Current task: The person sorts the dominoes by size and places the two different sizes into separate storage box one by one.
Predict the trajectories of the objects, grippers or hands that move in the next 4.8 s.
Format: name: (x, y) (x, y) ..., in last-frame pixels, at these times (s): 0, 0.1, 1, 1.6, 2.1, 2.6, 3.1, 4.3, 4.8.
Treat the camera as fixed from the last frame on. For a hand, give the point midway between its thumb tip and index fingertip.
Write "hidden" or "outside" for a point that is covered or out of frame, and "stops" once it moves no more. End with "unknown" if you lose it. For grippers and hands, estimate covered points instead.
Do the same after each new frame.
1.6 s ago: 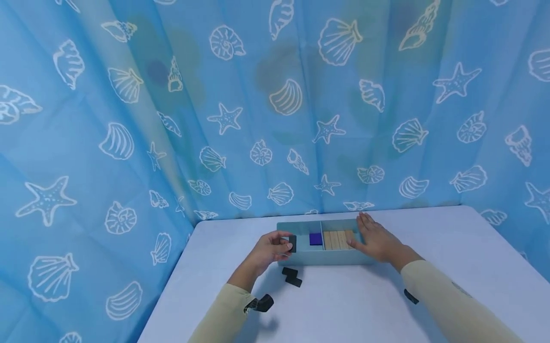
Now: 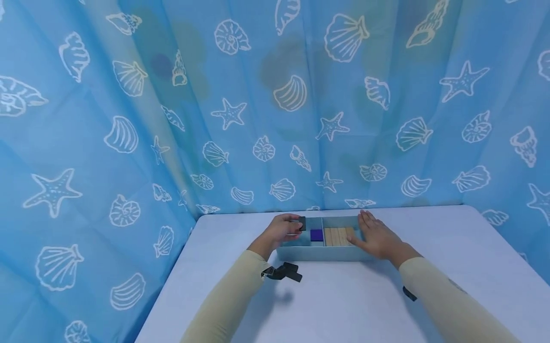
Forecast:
black domino: (301, 224) (301, 223) (304, 229) (305, 234) stops
left hand: (304, 218) (304, 218) (305, 225) stops

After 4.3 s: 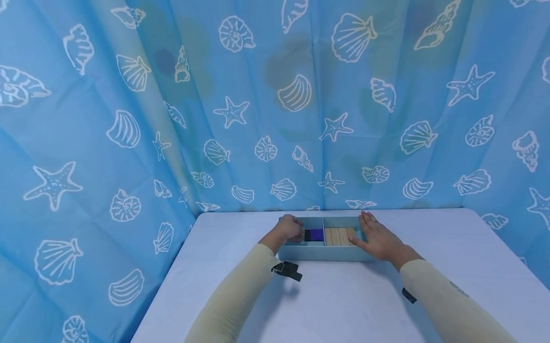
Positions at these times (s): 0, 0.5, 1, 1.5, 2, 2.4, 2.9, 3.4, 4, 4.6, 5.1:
left hand: (306, 226) (305, 228) (303, 232) (301, 242) (298, 255) (297, 260) (294, 261) (303, 273) (307, 277) (306, 269) (303, 267)

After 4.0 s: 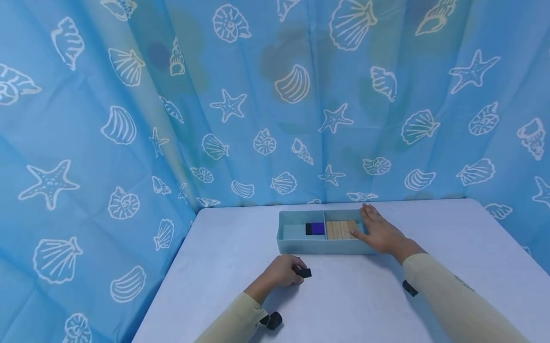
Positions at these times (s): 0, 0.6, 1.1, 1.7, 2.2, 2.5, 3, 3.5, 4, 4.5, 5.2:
black domino: (302, 272) (297, 264) (295, 264) (293, 260) (293, 258) (292, 255) (288, 245) (292, 231) (292, 221) (295, 219) (303, 222)
left hand: (308, 271) (307, 263) (304, 261) (301, 258) (298, 256) (297, 252) (294, 241) (296, 227) (297, 216) (299, 214) (306, 218)

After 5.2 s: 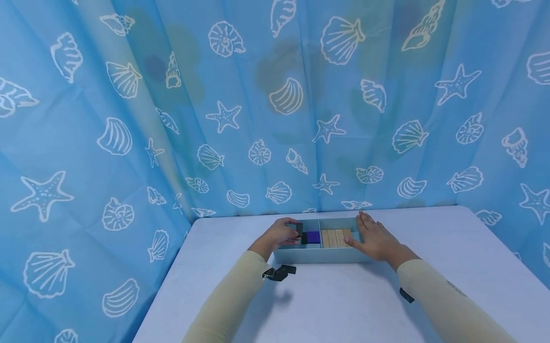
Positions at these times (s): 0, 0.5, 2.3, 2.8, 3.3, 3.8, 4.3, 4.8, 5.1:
left hand: (302, 226) (299, 229) (297, 232) (297, 233) (298, 233) (296, 230) (298, 231) (294, 232) (294, 235)

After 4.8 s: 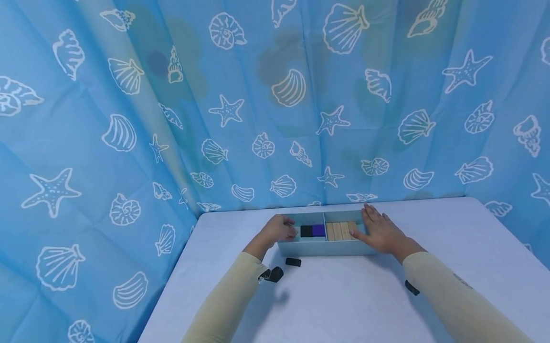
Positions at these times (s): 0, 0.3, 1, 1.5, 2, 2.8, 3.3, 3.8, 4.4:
black domino: (293, 262) (293, 262) (293, 262) (293, 262) (294, 261) (298, 266) (299, 269) (301, 274) (305, 275)
left hand: (299, 225) (299, 228) (298, 239) (298, 252) (299, 256) (303, 263) (302, 264) (305, 269) (309, 268)

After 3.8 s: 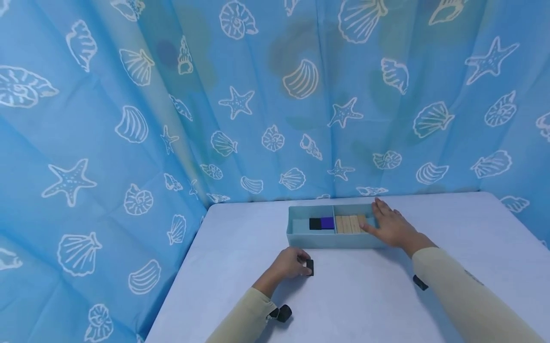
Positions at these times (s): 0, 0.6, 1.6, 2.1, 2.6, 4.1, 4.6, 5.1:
black domino: (309, 267) (313, 269) (306, 218) (306, 214) (304, 214) (307, 225) stops
left hand: (313, 262) (317, 261) (309, 212) (309, 208) (308, 208) (309, 215) (306, 214) (305, 212)

